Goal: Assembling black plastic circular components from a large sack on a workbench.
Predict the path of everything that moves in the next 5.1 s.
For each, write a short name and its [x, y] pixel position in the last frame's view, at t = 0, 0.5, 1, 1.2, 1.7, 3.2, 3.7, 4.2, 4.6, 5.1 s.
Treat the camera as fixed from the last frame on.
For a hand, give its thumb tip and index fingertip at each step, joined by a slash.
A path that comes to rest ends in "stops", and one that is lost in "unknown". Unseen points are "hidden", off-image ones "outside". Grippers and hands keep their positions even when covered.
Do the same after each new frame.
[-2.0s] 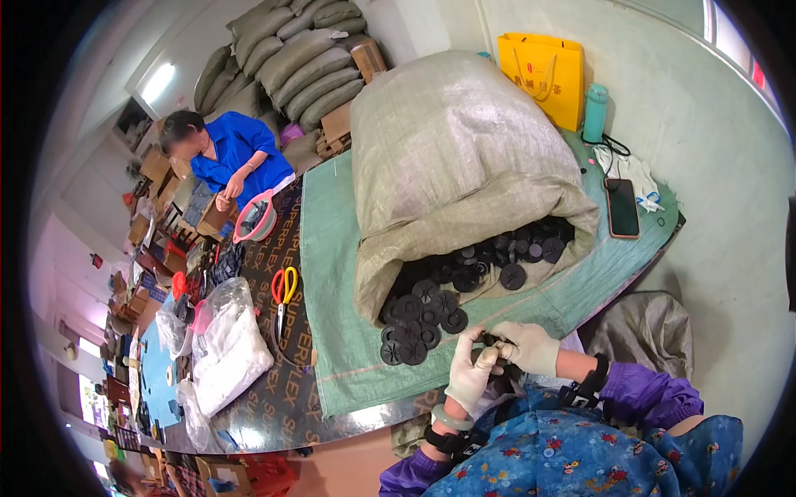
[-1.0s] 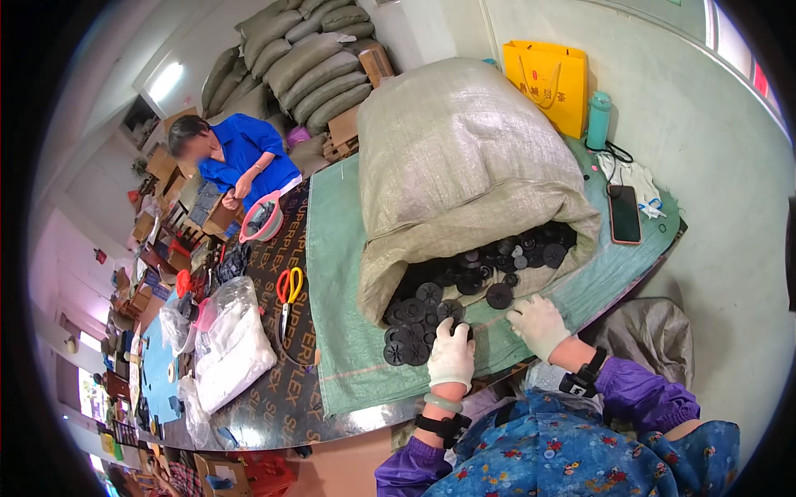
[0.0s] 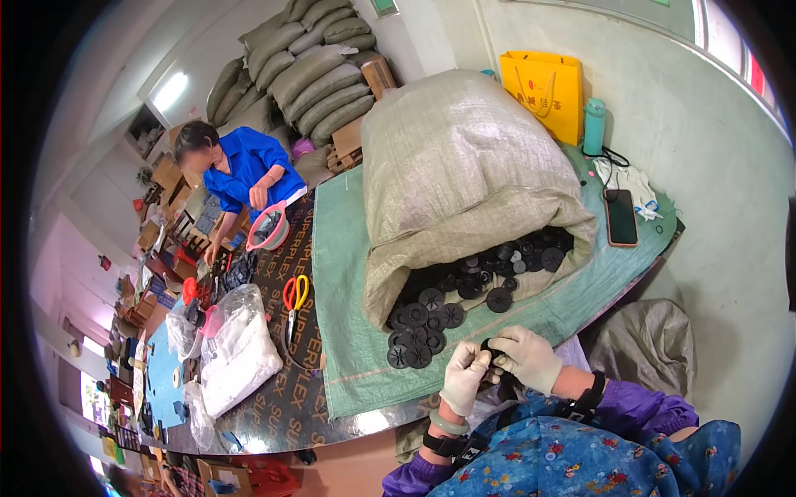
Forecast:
black plastic disc: [499, 299] [499, 299] [499, 299] [499, 299] [499, 299] [499, 299] [497, 299] [480, 330] [473, 352] [473, 351]
left hand: [487, 353]/[487, 351] [504, 361]/[493, 339] [500, 359]/[494, 339] [512, 362]/[490, 336] [499, 359]/[492, 341] [490, 327]/[489, 324] [497, 324]/[492, 314] [479, 342]/[478, 345] [482, 351]/[492, 344] [490, 356]/[495, 345]
right hand: [496, 359]/[491, 345] [501, 353]/[498, 343] [499, 360]/[494, 344] [502, 351]/[500, 349] [500, 359]/[498, 343] [527, 301]/[522, 291] [518, 308]/[518, 301] [502, 345]/[497, 328] [496, 359]/[490, 341] [498, 361]/[489, 345]

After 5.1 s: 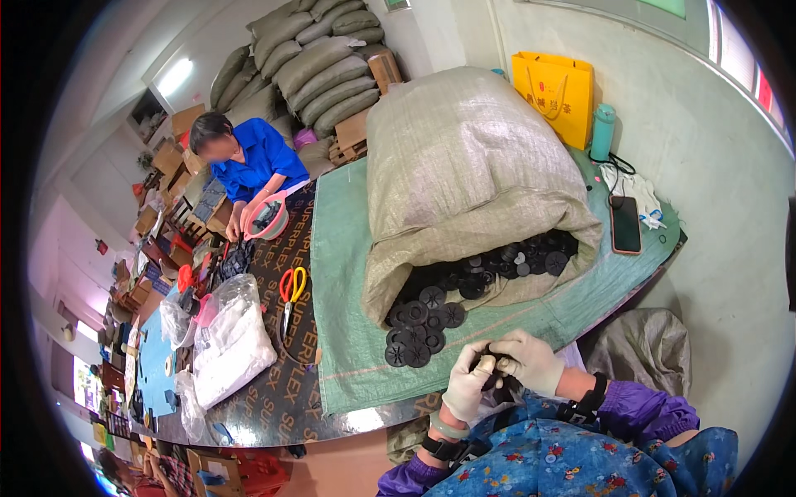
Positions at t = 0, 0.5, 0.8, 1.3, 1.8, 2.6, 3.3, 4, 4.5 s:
left hand: [491, 358]/[495, 347] [494, 361]/[491, 342] [509, 366]/[486, 342] [504, 369]/[486, 347] [486, 367]/[499, 354] [486, 374]/[491, 357] [488, 367]/[487, 357] [480, 365]/[480, 360] [495, 374]/[487, 364]
right hand: [498, 364]/[490, 347] [498, 367]/[491, 349] [501, 358]/[494, 348] [500, 360]/[494, 350] [500, 376]/[490, 367] [492, 375]/[490, 359] [494, 364]/[493, 352] [496, 363]/[495, 359] [498, 369]/[497, 361]

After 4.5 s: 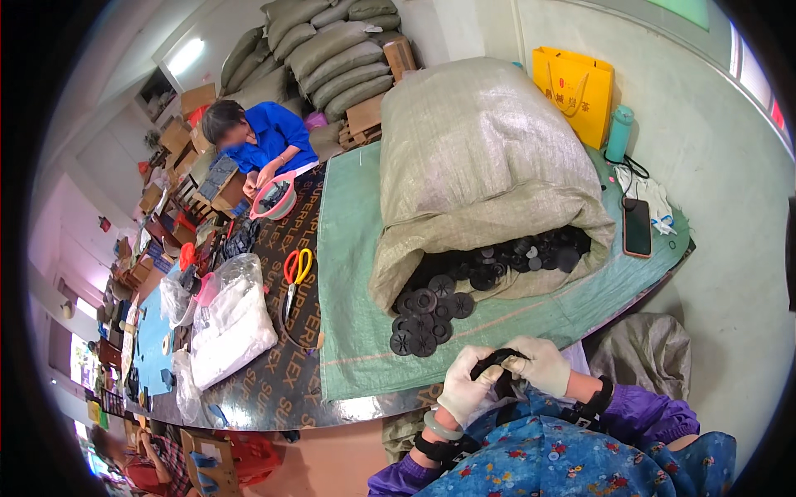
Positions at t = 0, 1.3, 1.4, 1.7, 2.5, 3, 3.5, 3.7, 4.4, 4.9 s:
black plastic disc: hidden hidden hidden hidden hidden [439, 340] [496, 360] [509, 367] [510, 364] [507, 352]
black plastic disc: hidden [567, 258] [567, 258] [567, 258] [532, 284] [520, 316] stops
left hand: [502, 368]/[494, 357] [390, 453]/[396, 452] [385, 449]/[393, 449] [415, 407]/[425, 399] [455, 330]/[438, 308] [443, 339]/[438, 328] [489, 361]/[489, 351] [506, 371]/[505, 351] [516, 372]/[505, 346] [512, 364]/[506, 342]
right hand: [505, 363]/[504, 354] [557, 305]/[547, 305] [562, 302]/[552, 301] [583, 277]/[577, 264] [537, 292]/[536, 280] [536, 278]/[530, 264] [510, 360]/[505, 346] [513, 374]/[509, 358] [510, 370]/[506, 357] [510, 350]/[507, 347]

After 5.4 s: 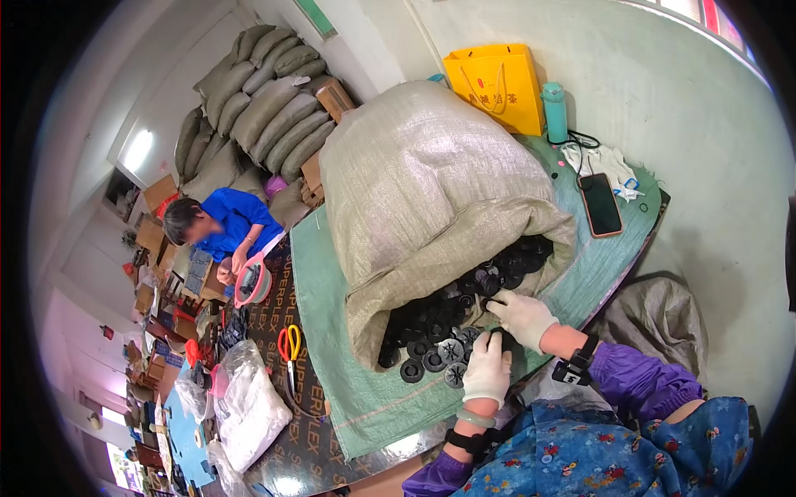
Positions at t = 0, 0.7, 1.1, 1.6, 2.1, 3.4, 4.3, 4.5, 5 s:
black plastic disc: [500, 340] [496, 358] [488, 370] [489, 386] [495, 387] hidden hidden hidden hidden
black plastic disc: hidden hidden hidden [455, 377] [455, 377] [456, 373] [480, 390] stops
left hand: [506, 354]/[497, 340] [497, 359]/[494, 352] [479, 372]/[479, 370] [484, 381]/[492, 366] [507, 384]/[485, 361] [470, 379]/[459, 365] [475, 384]/[474, 387] [477, 386]/[478, 379] [482, 392]/[480, 371]
right hand: [500, 323]/[498, 314] [529, 325]/[521, 319] [514, 353]/[510, 341] [498, 387]/[489, 373] [498, 369]/[498, 369] [495, 328]/[496, 320] [487, 388]/[480, 373] stops

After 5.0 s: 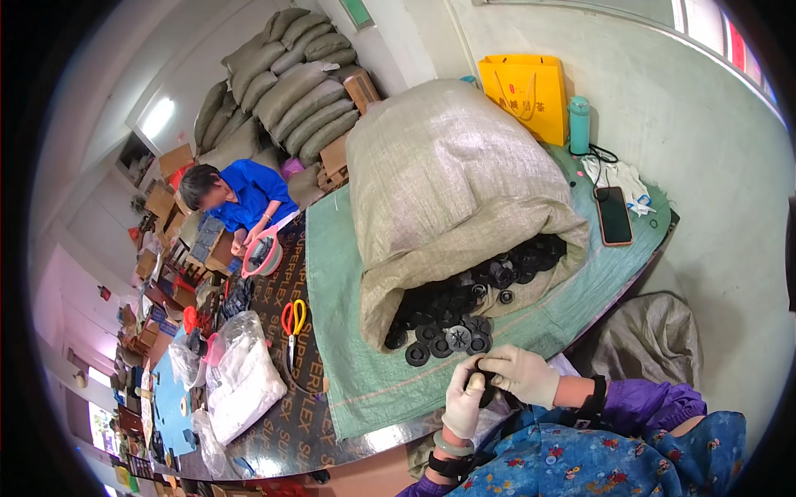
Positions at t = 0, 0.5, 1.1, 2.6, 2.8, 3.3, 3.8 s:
black plastic disc: [486, 379] [482, 381] [464, 407] hidden hidden hidden hidden
black plastic disc: hidden hidden hidden hidden [445, 338] [446, 361] [484, 378]
left hand: [488, 379]/[486, 360] [492, 380]/[478, 358] [476, 411]/[464, 384] [448, 343]/[433, 322] [454, 342]/[441, 325] [444, 361]/[435, 358] [480, 378]/[477, 380]
right hand: [491, 377]/[482, 363] [492, 374]/[491, 363] [491, 363]/[492, 363] [540, 292]/[532, 278] [516, 307]/[508, 295] [525, 324]/[521, 310] [535, 334]/[533, 318]

